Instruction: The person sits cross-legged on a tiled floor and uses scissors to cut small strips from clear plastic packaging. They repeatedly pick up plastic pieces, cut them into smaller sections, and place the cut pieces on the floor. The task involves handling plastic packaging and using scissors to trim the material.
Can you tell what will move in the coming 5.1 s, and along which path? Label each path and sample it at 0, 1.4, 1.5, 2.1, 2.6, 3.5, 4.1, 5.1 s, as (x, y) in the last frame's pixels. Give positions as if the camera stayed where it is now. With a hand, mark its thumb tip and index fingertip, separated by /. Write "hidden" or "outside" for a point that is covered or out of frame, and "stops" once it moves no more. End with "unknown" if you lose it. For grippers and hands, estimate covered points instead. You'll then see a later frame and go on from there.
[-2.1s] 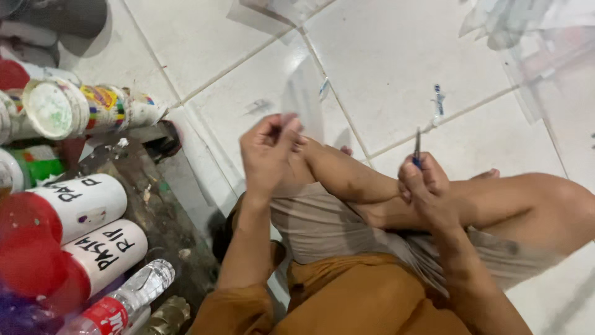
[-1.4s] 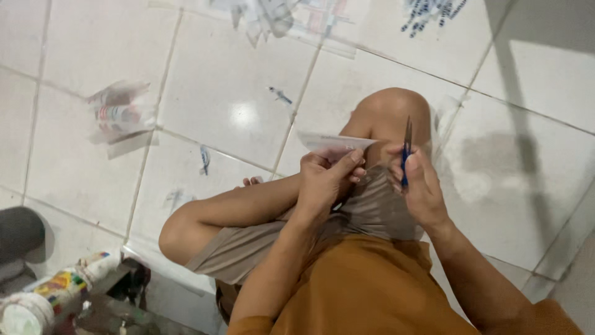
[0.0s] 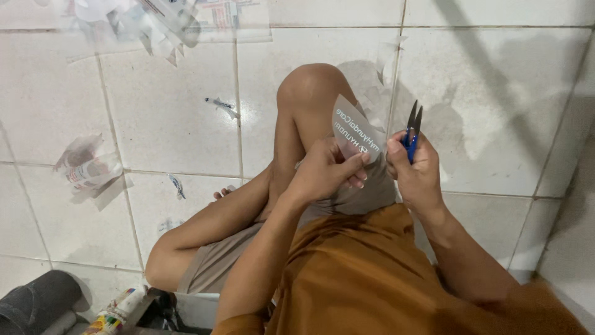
blue thread snips: (412, 135) (358, 165) (357, 164) (360, 160) (366, 151) (397, 151) (368, 141) (351, 168)
clear Hyundai-printed plastic piece: (357, 130) (331, 119) (332, 120) (340, 126) (348, 134) (370, 193) (319, 143) (315, 138)
left hand: (367, 156)/(365, 163) (336, 143)/(335, 159) (336, 144)/(335, 160) (343, 153)/(343, 164) (356, 160)/(354, 167) (348, 210)/(342, 209) (339, 163)/(336, 176) (325, 159)/(325, 174)
right hand: (391, 138)/(389, 142) (366, 162)/(348, 181) (366, 163)/(349, 182) (369, 157)/(351, 177) (375, 150)/(358, 172) (383, 166)/(381, 157) (352, 147)/(346, 152) (358, 175)/(348, 189)

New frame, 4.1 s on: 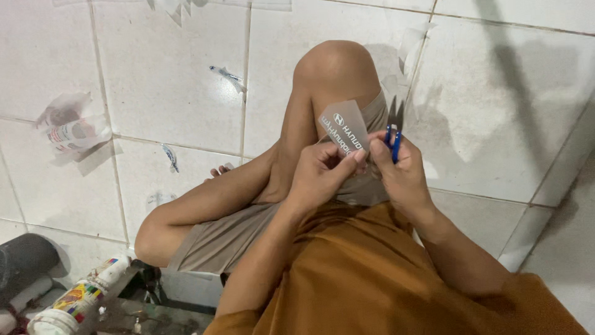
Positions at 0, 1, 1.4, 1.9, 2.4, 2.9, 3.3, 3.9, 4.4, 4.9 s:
blue thread snips: (394, 132) (368, 159) (368, 158) (375, 152) (396, 145) (383, 147) (371, 121) (370, 169) (356, 163) (353, 161)
clear Hyundai-printed plastic piece: (345, 128) (341, 123) (342, 124) (357, 135) (379, 153) (361, 158) (348, 123) (327, 112) (329, 116) (321, 118)
left hand: (364, 153)/(358, 165) (349, 147)/(346, 162) (353, 150)/(350, 162) (367, 162)/(365, 171) (383, 181)/(380, 189) (344, 139)/(350, 127) (335, 144)/(337, 136) (333, 134)/(333, 133) (336, 139)/(334, 138) (334, 143)/(336, 145)
right hand: (377, 137)/(368, 142) (376, 167)/(362, 180) (375, 167)/(361, 183) (382, 159)/(369, 177) (401, 150)/(391, 169) (373, 159)/(371, 167) (350, 135)/(358, 135) (380, 166)/(360, 183) (363, 164)/(349, 183) (361, 164)/(349, 183)

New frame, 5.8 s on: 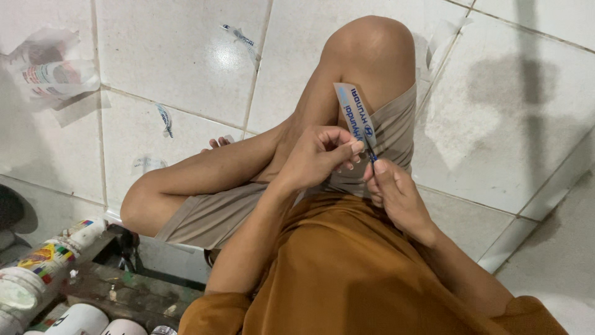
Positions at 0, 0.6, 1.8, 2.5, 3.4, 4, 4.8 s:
blue thread snips: (371, 154) (373, 153) (345, 139) (223, 64) (226, 66) (236, 94) (243, 108)
clear Hyundai-printed plastic piece: (354, 114) (361, 126) (340, 139) (238, 68) (157, 108) (163, 118) (163, 118)
clear Hyundai-printed plastic piece: (147, 164) (147, 164) (147, 164) (147, 164) (145, 169) (144, 172) (226, 143)
left hand: (359, 146)/(359, 150) (365, 163)/(364, 162) (332, 140)/(335, 153) (223, 69)/(223, 78) (148, 120)/(142, 132) (127, 171)/(123, 169) (203, 194)/(176, 172)
right hand: (380, 162)/(362, 180) (380, 156)/(363, 176) (352, 146)/(346, 172) (228, 66)/(230, 88) (226, 68)/(233, 85) (232, 92)/(235, 102) (231, 134)/(237, 131)

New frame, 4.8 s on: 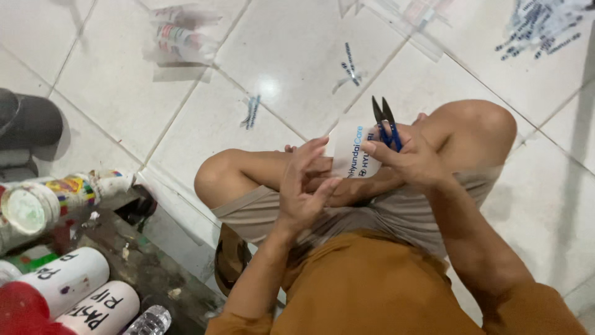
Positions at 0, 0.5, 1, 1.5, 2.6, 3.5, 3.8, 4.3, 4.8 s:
blue thread snips: (387, 126) (491, 131) (498, 205) (475, 214) (479, 216) (502, 217) (519, 212) (549, 204) (513, 200)
clear Hyundai-printed plastic piece: (354, 148) (432, 138) (477, 160) (476, 169) (475, 179) (485, 199) (488, 212) (499, 203) (481, 185)
left hand: (342, 178)/(331, 150) (438, 147)/(434, 150) (479, 178)/(474, 171) (476, 188)/(471, 183) (480, 206)/(475, 192) (490, 232)/(491, 206) (492, 243)/(494, 227) (495, 233)/(505, 204) (493, 188)/(490, 181)
right hand: (364, 142)/(368, 142) (486, 141)/(462, 135) (513, 205)/(476, 202) (484, 216)/(455, 222) (489, 220)/(460, 228) (509, 220)/(483, 234) (527, 216)/(497, 224) (521, 200)/(516, 205) (501, 197)/(486, 199)

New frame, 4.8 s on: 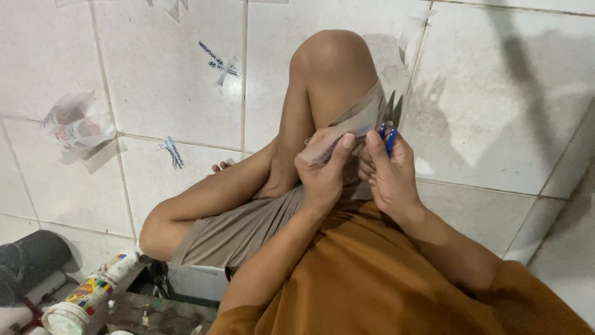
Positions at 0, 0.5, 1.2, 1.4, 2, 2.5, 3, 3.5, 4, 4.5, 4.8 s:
blue thread snips: (390, 126) (372, 154) (366, 150) (371, 147) (419, 136) (407, 128) (378, 161) (375, 160) (373, 154) (375, 150) (378, 148)
clear Hyundai-printed plastic piece: (340, 136) (325, 124) (326, 127) (333, 127) (363, 141) (359, 115) (355, 115) (356, 110) (357, 113) (361, 121) (364, 126)
left hand: (348, 135)/(345, 128) (336, 123)/(336, 124) (352, 132)/(345, 127) (355, 134)/(347, 130) (376, 161)/(374, 149) (359, 136)/(357, 134) (355, 127)/(350, 133) (359, 131)/(354, 141) (359, 135)/(353, 144) (364, 143)/(362, 139) (369, 152)/(366, 139)
right hand: (374, 131)/(367, 138) (381, 149)/(356, 165) (375, 149)/(352, 169) (381, 147)/(358, 167) (419, 141)/(395, 147) (393, 135)/(383, 137) (386, 160)/(364, 176) (383, 159)/(363, 177) (382, 155)/(362, 174) (385, 151)/(366, 172) (387, 149)/(370, 172)

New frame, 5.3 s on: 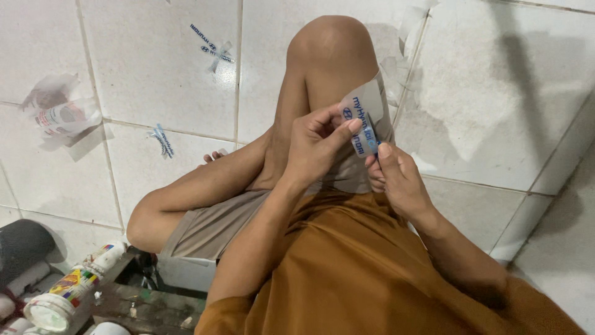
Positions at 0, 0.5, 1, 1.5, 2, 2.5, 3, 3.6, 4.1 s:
blue thread snips: (377, 141) (385, 136) (398, 148) (345, 132) (361, 138) (345, 163) (344, 161) (342, 159) (340, 158)
clear Hyundai-printed plastic piece: (363, 119) (372, 130) (360, 132) (307, 162) (314, 111) (316, 115) (319, 119) (316, 123) (316, 129)
left hand: (361, 122)/(356, 105) (370, 132)/(367, 117) (359, 137)/(355, 129) (303, 165)/(304, 153) (317, 135)/(317, 130) (320, 138)/(316, 123) (325, 142)/(319, 127) (323, 145)/(318, 130) (322, 149)/(318, 133)
right hand: (385, 142)/(366, 163) (391, 136)/(381, 164) (374, 162)/(377, 144) (346, 147)/(347, 144) (372, 138)/(354, 156) (351, 160)/(336, 177) stops

